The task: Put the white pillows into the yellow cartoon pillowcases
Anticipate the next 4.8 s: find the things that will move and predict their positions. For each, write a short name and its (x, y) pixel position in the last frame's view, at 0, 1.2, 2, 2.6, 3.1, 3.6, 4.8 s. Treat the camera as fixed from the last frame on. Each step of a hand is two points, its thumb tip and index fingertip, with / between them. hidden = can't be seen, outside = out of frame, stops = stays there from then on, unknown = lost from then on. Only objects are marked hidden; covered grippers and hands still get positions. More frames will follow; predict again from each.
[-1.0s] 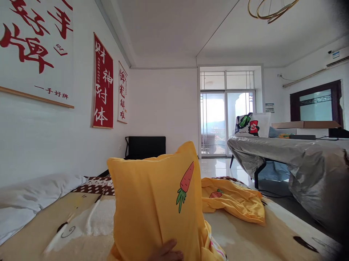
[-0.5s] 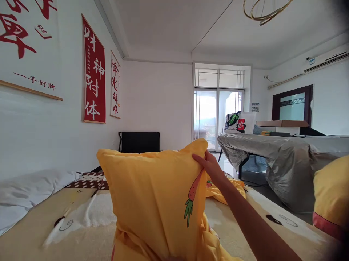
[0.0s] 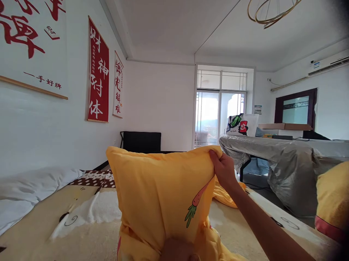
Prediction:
yellow cartoon pillowcase: (162, 199) (189, 211) (200, 202) (195, 202) (196, 202) (194, 202) (177, 211)
left hand: (190, 258)/outside (201, 225)/(195, 238) (223, 163)/(223, 160) (214, 160)/(216, 166) (217, 164)/(220, 168) (249, 196)/(245, 189) (202, 177)/(201, 173)
right hand: (209, 150)/(210, 160) (254, 181)/(250, 192) (282, 130)/(277, 148) (242, 143)/(245, 157) (247, 141)/(251, 155) (266, 154)/(256, 164) (201, 189)/(198, 178)

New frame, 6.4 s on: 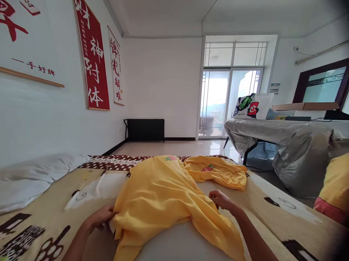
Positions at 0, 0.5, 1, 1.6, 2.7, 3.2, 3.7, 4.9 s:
yellow cartoon pillowcase: (161, 197) (160, 192) (161, 195) (166, 192) (154, 188) (159, 193) (164, 192) (161, 191)
white pillow with dark side band: (177, 245) hidden hidden outside hidden (174, 258) outside outside

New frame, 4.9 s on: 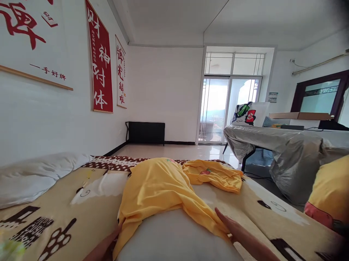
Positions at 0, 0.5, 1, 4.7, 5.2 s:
yellow cartoon pillowcase: (161, 190) (157, 192) (161, 180) (156, 164) (156, 164)
white pillow with dark side band: (172, 238) (172, 238) (172, 238) (164, 174) (162, 177)
left hand: (121, 219)/(132, 227) (107, 221)/(101, 232) (107, 174)/(109, 175) (124, 178)/(130, 170) unknown
right hand: (212, 214)/(210, 224) (217, 224)/(225, 238) (219, 176)/(218, 182) (202, 180)/(194, 172) unknown

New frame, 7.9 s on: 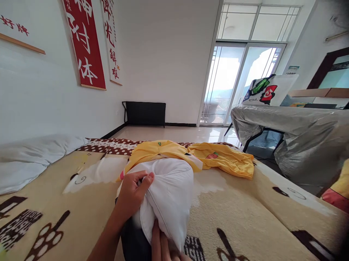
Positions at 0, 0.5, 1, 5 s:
white pillow with dark side band: (162, 194) (164, 197) (160, 194) (201, 200)
left hand: (154, 174)/(144, 188) (160, 179)/(148, 193) (182, 196)/(175, 210) unknown

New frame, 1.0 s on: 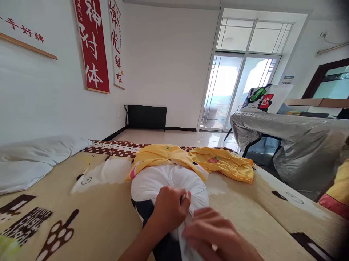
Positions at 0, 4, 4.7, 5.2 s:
white pillow with dark side band: (169, 192) (206, 199) (250, 216) (220, 213)
right hand: (183, 220)/(179, 225) (222, 200)/(226, 183) (269, 182)/(272, 159) (213, 168)/(222, 168)

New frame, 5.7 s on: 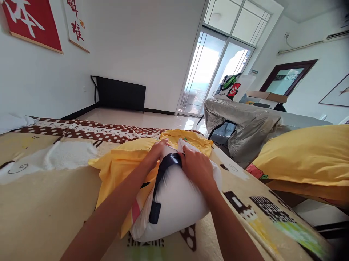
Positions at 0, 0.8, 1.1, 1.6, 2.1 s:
yellow cartoon pillowcase: (123, 167) (116, 177) (121, 180) (117, 174) (122, 178)
white pillow with dark side band: (174, 192) (169, 198) (167, 198) (163, 200) (165, 205)
left hand: (165, 138)/(167, 145) (137, 176)/(141, 165) (124, 163)/(121, 162) (121, 139)/(122, 140) (124, 148)/(128, 146)
right hand: (182, 153)/(183, 155) (172, 154)/(174, 157) (169, 154)/(171, 157) (163, 155)/(165, 158) (169, 158)/(171, 161)

